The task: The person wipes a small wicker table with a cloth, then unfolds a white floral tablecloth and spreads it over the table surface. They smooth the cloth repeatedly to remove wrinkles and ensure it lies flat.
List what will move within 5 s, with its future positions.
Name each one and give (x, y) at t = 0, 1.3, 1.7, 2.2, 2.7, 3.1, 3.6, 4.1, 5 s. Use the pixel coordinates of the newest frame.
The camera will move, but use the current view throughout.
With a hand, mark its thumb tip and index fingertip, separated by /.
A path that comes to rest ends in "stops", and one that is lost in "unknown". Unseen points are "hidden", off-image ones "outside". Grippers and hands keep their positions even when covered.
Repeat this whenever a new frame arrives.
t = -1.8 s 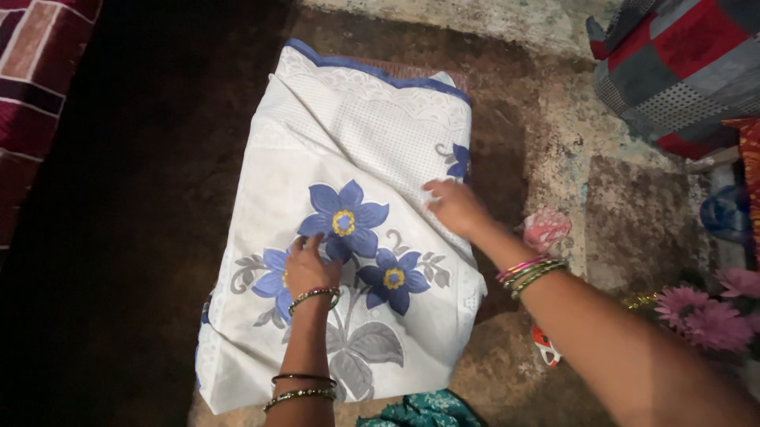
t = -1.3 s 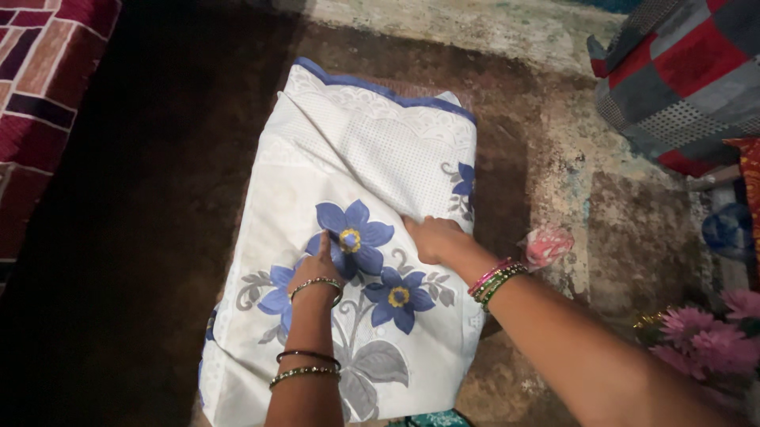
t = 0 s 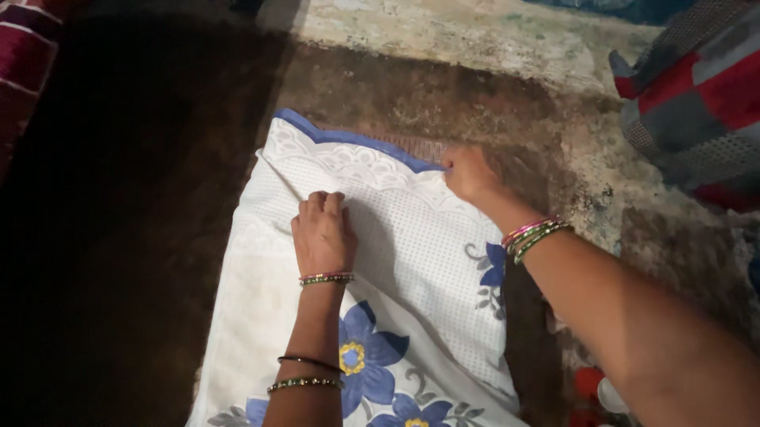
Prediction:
white tablecloth with blue flowers: (356, 302) (362, 295) (354, 317) (346, 370) (344, 371) (348, 371) (346, 407) outside outside
left hand: (343, 211)/(341, 196) (347, 265)/(321, 233) (363, 351)/(348, 306) outside/(333, 422) outside/(327, 407) (362, 420)/(337, 377) (357, 408)/(322, 364) outside outside
right hand: (447, 174)/(445, 161) (415, 216)/(413, 204) (393, 349)/(384, 296) outside/(387, 357) outside/(382, 344) (396, 414)/(387, 339) outside/(396, 411) outside outside

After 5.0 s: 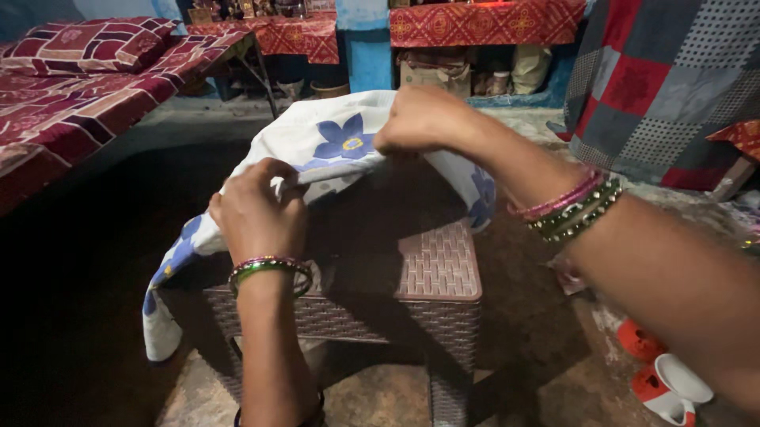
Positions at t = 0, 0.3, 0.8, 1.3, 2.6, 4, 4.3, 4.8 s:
white tablecloth with blue flowers: (332, 154) (331, 143) (317, 139) (296, 133) (312, 137) (331, 193) (349, 183) (335, 178)
left hand: (290, 184)/(288, 177) (275, 172)/(264, 168) (263, 145)/(262, 153) (298, 220)/(269, 229) (274, 156)/(267, 159) (299, 142)/(294, 138) (341, 178)/(338, 169) (298, 211)/(310, 200)
right hand: (375, 140)/(389, 147) (366, 164)/(358, 102) (343, 176)/(334, 155) (330, 95)/(337, 98) (304, 100)/(313, 91) (383, 231)/(354, 200) (372, 120)/(352, 92) (406, 207)/(386, 181)

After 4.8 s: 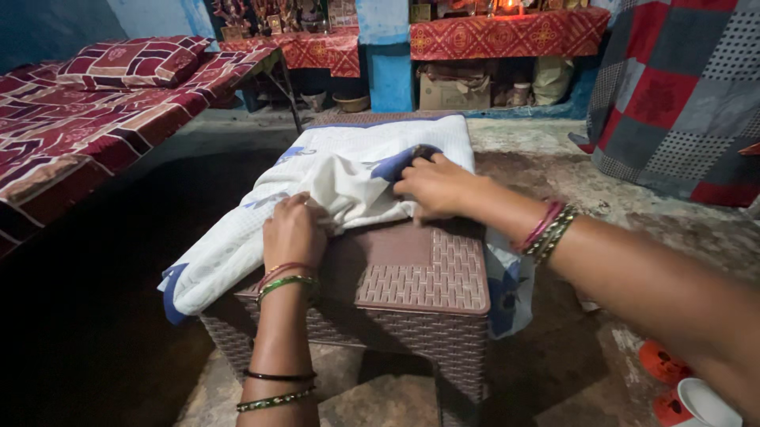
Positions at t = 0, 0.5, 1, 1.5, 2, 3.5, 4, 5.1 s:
white tablecloth with blue flowers: (350, 190) (369, 168) (346, 174) (317, 193) (337, 193) (355, 150) (348, 198) (380, 253)
left hand: (314, 220)/(326, 210) (250, 106)/(248, 105) (278, 119)/(217, 100) (136, 161)/(124, 137) (123, 202)/(108, 185) (205, 129)/(195, 132) (217, 130)/(216, 147) (273, 240)/(266, 246)
right hand: (419, 219)/(400, 194) (425, 90)/(422, 86) (370, 99)/(360, 103) (397, 206)/(365, 152) (450, 130)/(450, 116) (441, 80)/(443, 87) (409, 196)/(410, 185) (515, 188)/(515, 196)

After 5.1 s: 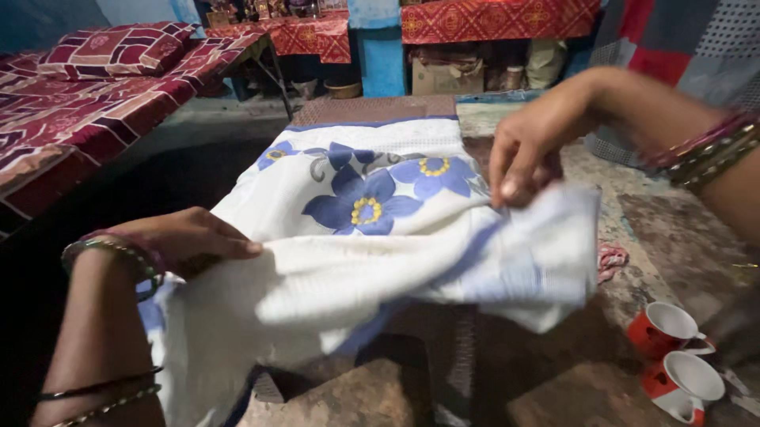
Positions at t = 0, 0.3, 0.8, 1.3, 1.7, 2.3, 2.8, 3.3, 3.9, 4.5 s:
white tablecloth with blue flowers: (362, 249) (355, 252) (339, 252) (350, 237) (354, 235) (348, 241) (344, 239) (337, 242) (355, 241) (367, 236)
left hand: (250, 237)/(243, 244) (210, 188)/(192, 181) (228, 217)/(200, 221) (200, 183)/(176, 173) (218, 224)/(186, 231) (189, 232)/(166, 227) (326, 212)/(307, 175) (321, 231)/(295, 164) (343, 206)/(327, 181) (351, 204)/(335, 182)
right hand: (498, 180)/(498, 188) (410, 133)/(410, 133) (418, 167)/(430, 165) (423, 115)/(425, 94) (412, 178)/(420, 141) (425, 193)/(428, 150) (424, 197)/(417, 161) (425, 209)/(410, 170) (411, 137)/(402, 119) (418, 171)/(400, 147)

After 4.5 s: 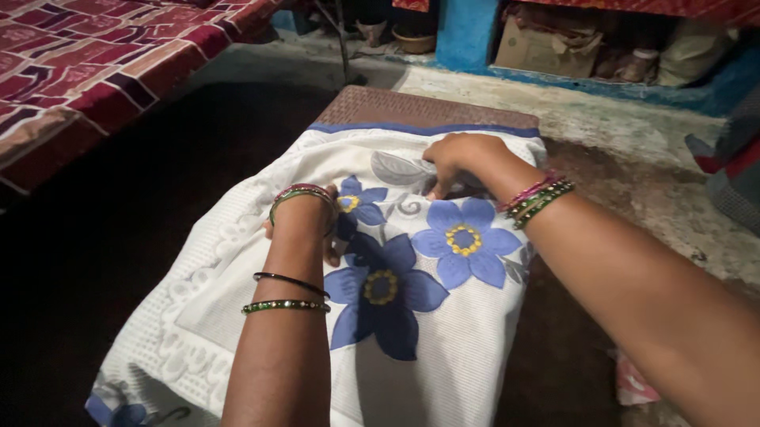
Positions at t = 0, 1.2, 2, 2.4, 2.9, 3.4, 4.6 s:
white tablecloth with blue flowers: (350, 273) (403, 232) (403, 193) (420, 209) (429, 205) (423, 206) (409, 206)
left hand: (336, 236)/(330, 196) (298, 115)/(296, 105) (315, 69)/(290, 14) (307, 108)/(289, 99) (310, 93)/(294, 88) (312, 94)/(293, 77) (289, 123)/(265, 114)
right hand: (437, 205)/(429, 162) (482, 126)/(485, 112) (472, 66)/(478, 8) (500, 116)/(520, 118) (519, 80)/(521, 96) (506, 92)/(540, 81) (528, 129)/(544, 141)

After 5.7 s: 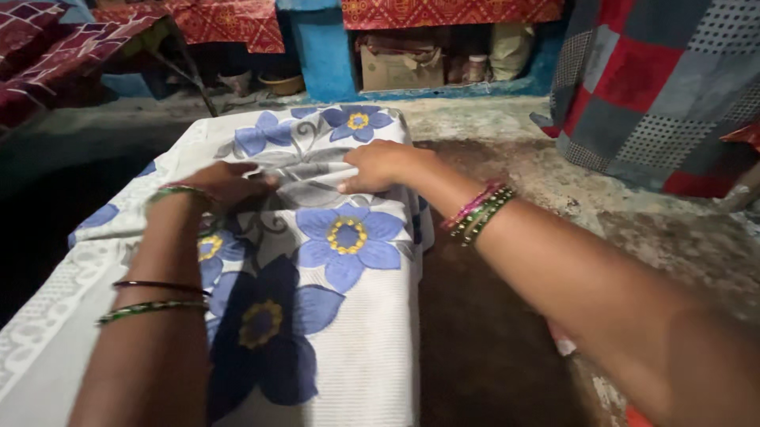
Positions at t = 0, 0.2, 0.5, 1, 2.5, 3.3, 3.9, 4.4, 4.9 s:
white tablecloth with blue flowers: (267, 243) (281, 248) (273, 269) (251, 287) (195, 362) outside (147, 422) (185, 397) (181, 399)
left hand: (270, 186)/(254, 171) (294, 200)/(263, 183) (293, 213)/(254, 191) (238, 228)/(210, 189) outside outside (96, 414)/(94, 381) outside outside
right hand: (344, 190)/(350, 163) (347, 197)/(365, 180) (361, 194)/(380, 176) (333, 177)/(334, 165) (294, 341)/(303, 316) outside outside/(243, 390) (245, 416)/(247, 380) outside/(219, 395)

